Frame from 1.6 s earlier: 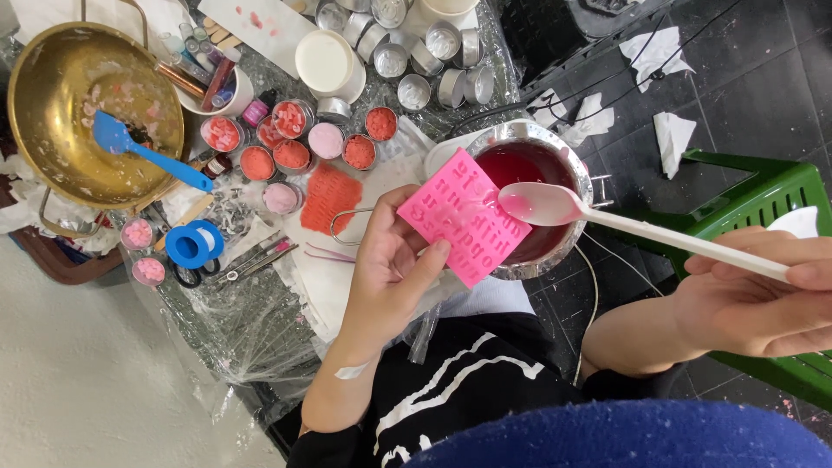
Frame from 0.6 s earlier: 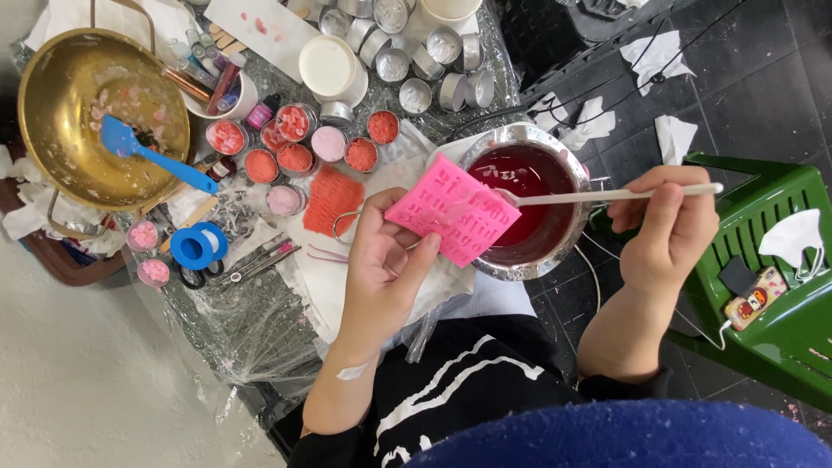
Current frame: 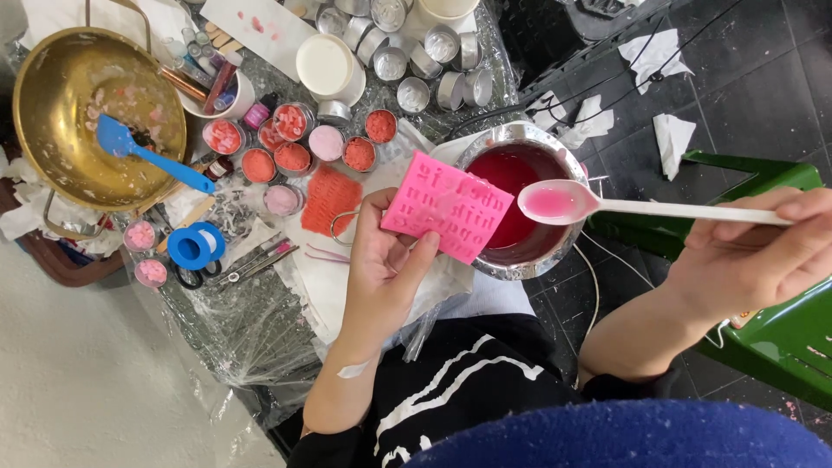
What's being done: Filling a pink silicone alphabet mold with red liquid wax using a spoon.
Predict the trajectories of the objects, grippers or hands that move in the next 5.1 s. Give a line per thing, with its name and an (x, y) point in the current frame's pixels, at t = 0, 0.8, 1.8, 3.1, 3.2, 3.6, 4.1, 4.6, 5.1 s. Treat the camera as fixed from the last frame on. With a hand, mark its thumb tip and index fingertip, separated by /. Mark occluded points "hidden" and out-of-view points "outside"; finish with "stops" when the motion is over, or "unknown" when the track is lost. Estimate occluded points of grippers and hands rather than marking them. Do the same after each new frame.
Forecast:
long white plastic spoon: (670, 211) (659, 220) (658, 226) (617, 191) (617, 191) (626, 189) (671, 207) (656, 222) (665, 194)
left hand: (433, 237)/(413, 199) (446, 240)/(426, 199) (447, 243)/(433, 199) (433, 234)/(406, 193) (434, 234)/(407, 192) (433, 234)/(409, 189) (434, 232)/(410, 187) (435, 233)/(412, 189) (431, 232)/(405, 187)
right hand: outside/(767, 220) outside/(779, 227) outside/(802, 239) (703, 183)/(667, 186) (698, 179)/(664, 184) (718, 175)/(676, 182) (826, 218)/(769, 213) outside/(793, 231) (792, 199)/(742, 188)

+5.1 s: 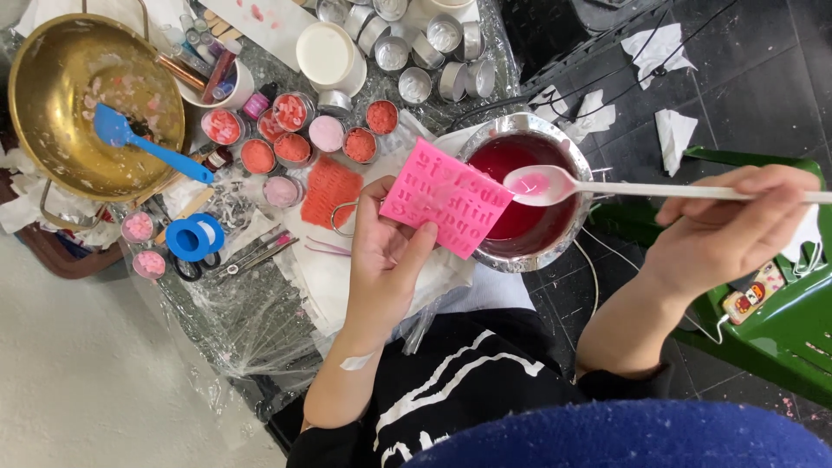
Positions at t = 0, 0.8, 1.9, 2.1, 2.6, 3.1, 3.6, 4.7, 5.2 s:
pink silicone alphabet mold: (446, 199) (430, 156) (442, 165) (453, 168) (464, 172) (464, 172) (463, 173) (462, 180) (466, 183)
long white plastic spoon: (668, 191) (613, 163) stops
pink tweezers: (330, 248) hidden (598, 219) (635, 219) (623, 221) (597, 195) (573, 202) (563, 193) (558, 189)
left hand: (434, 228)/(407, 183) (413, 187)/(393, 141) (422, 192)/(404, 142) (434, 196)/(418, 146) (443, 200)/(427, 151) (445, 200)/(428, 151) (443, 200)/(427, 151) (444, 209)/(428, 160) (447, 214)/(430, 163)
right hand: (795, 196)/(745, 185) (532, 278)/(552, 286) (596, 220)/(580, 228) (608, 201)/(597, 188) (580, 198)/(584, 194) (565, 201)/(575, 168) (547, 206)/(553, 186) (564, 193)/(577, 177) (549, 189)/(579, 186)

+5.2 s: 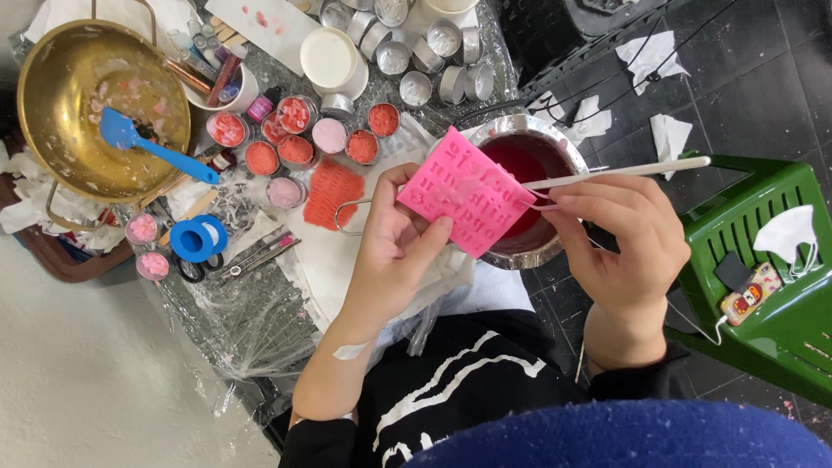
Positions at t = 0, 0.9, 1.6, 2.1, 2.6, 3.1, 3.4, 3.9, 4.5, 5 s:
long white plastic spoon: (608, 174) (608, 174) (608, 174) (608, 174) (608, 174) (608, 174) (608, 174) (612, 175) (653, 178) (663, 203)
pink tweezers: (551, 202) (551, 202) (550, 207) (554, 208) (550, 210) (602, 198) (601, 195) (674, 195) (761, 193) (727, 233)
right hand: (545, 198)/(575, 197) (549, 198)/(571, 198) (550, 205)/(572, 204) (551, 206)/(576, 207) (548, 208)/(572, 206) (603, 188)/(624, 187) (611, 186)/(618, 175) (707, 166)/(750, 151) (739, 166)/(704, 174) (810, 222)/(755, 213)

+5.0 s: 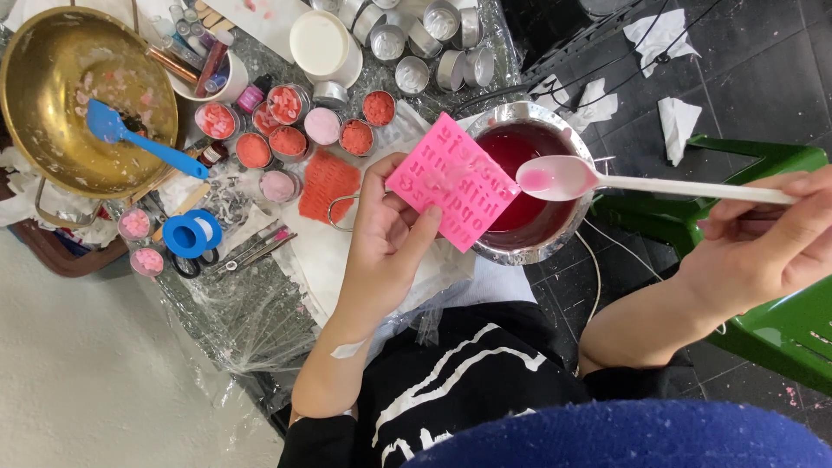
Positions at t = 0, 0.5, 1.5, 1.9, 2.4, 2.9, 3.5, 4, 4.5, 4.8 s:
long white plastic spoon: (673, 187) (663, 197) (673, 190) (614, 165) (607, 158) (607, 158) (605, 157) (659, 175) (660, 191) (662, 193)
pink tweezers: (741, 218) (754, 230) (708, 183) (689, 163) (740, 194) (549, 205) (684, 153) hidden hidden hidden
right hand: outside/(773, 196) outside/(781, 205) outside/(787, 201) (656, 141)/(664, 140) (728, 190)/(744, 159) (562, 200)/(568, 191) (658, 134)/(657, 128) (804, 172)/(753, 178) (817, 208)/(765, 200) (822, 208)/(768, 198)

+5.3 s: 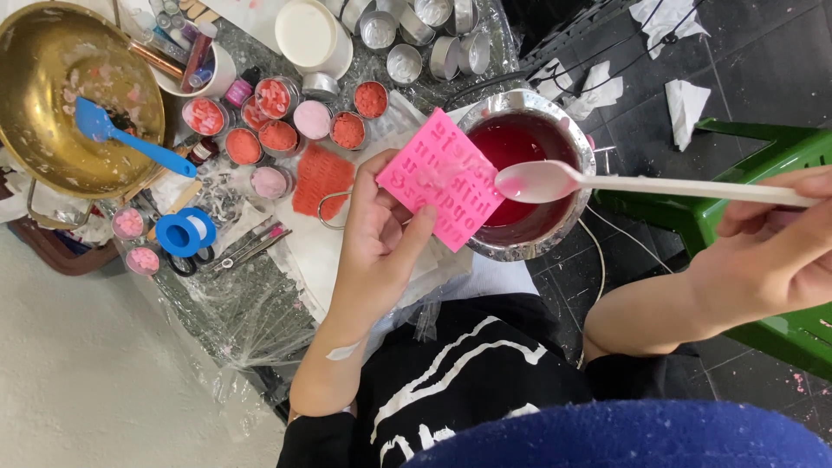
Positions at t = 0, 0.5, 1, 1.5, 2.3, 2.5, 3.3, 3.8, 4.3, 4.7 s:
long white plastic spoon: (660, 187) (657, 198) (662, 203) (619, 155) (608, 138) (608, 138) (608, 138) (606, 138) (664, 163) (656, 193)
pink tweezers: hidden hidden hidden (697, 146) (533, 187) (525, 189) (551, 191) (693, 131) (804, 156) hidden
left hand: (433, 211)/(408, 155) (430, 210)/(405, 154) (429, 211)/(404, 155) (429, 211)/(400, 153) (430, 213)/(403, 153) (429, 215)/(402, 155) (428, 215)/(403, 159) (425, 216)/(406, 159) (430, 219)/(393, 171) (431, 222)/(392, 175)
right hand: outside/(789, 188) outside/(779, 207) outside/(790, 203) (683, 124)/(666, 132) (544, 185)/(549, 172) (538, 188)/(539, 174) (561, 187)/(570, 186) (664, 113)/(662, 108) (786, 136)/(736, 148) (822, 198)/(761, 187)

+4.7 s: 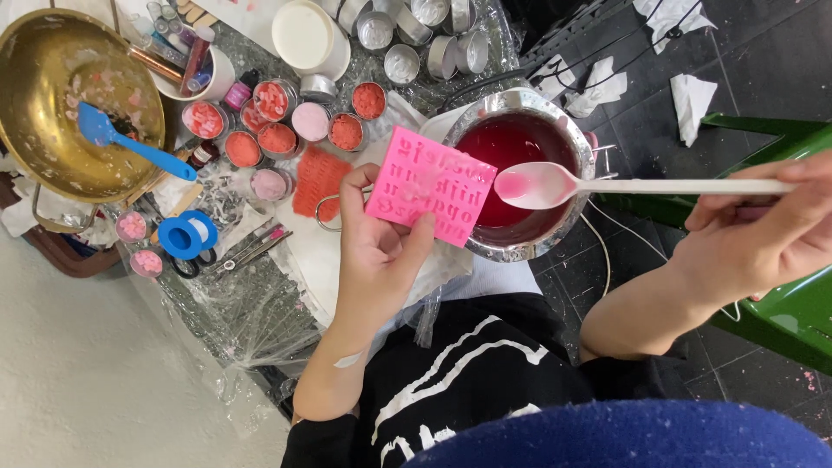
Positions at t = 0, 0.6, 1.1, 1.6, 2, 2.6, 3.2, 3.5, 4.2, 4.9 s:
pink silicone alphabet mold: (430, 187) (430, 192) (431, 194) (439, 207) (432, 196) (430, 200) (432, 201) (432, 200) (430, 206) (420, 197)
long white plastic spoon: (657, 187) (648, 209) (651, 221) (656, 231) (641, 173) (607, 134) stops
pink tweezers: hidden hidden hidden hidden hidden (772, 150) (507, 195) (508, 195) (500, 198) (624, 186)
left hand: (429, 219)/(390, 173) (437, 226)/(394, 182) (436, 227)/(394, 185) (441, 238)/(418, 208) (431, 223)/(400, 183) (430, 219)/(406, 187) (433, 220)/(405, 190) (435, 222)/(407, 192) (435, 221)/(410, 189) (420, 213)/(394, 176)
right hand: (828, 190)/(765, 179) (820, 240)/(779, 203) (829, 260)/(786, 218) outside/(790, 239) (737, 150)/(709, 148) (725, 149)/(745, 140) (517, 186)/(524, 196) (518, 189)/(526, 193) (512, 197)/(517, 192) (615, 164)/(631, 163)

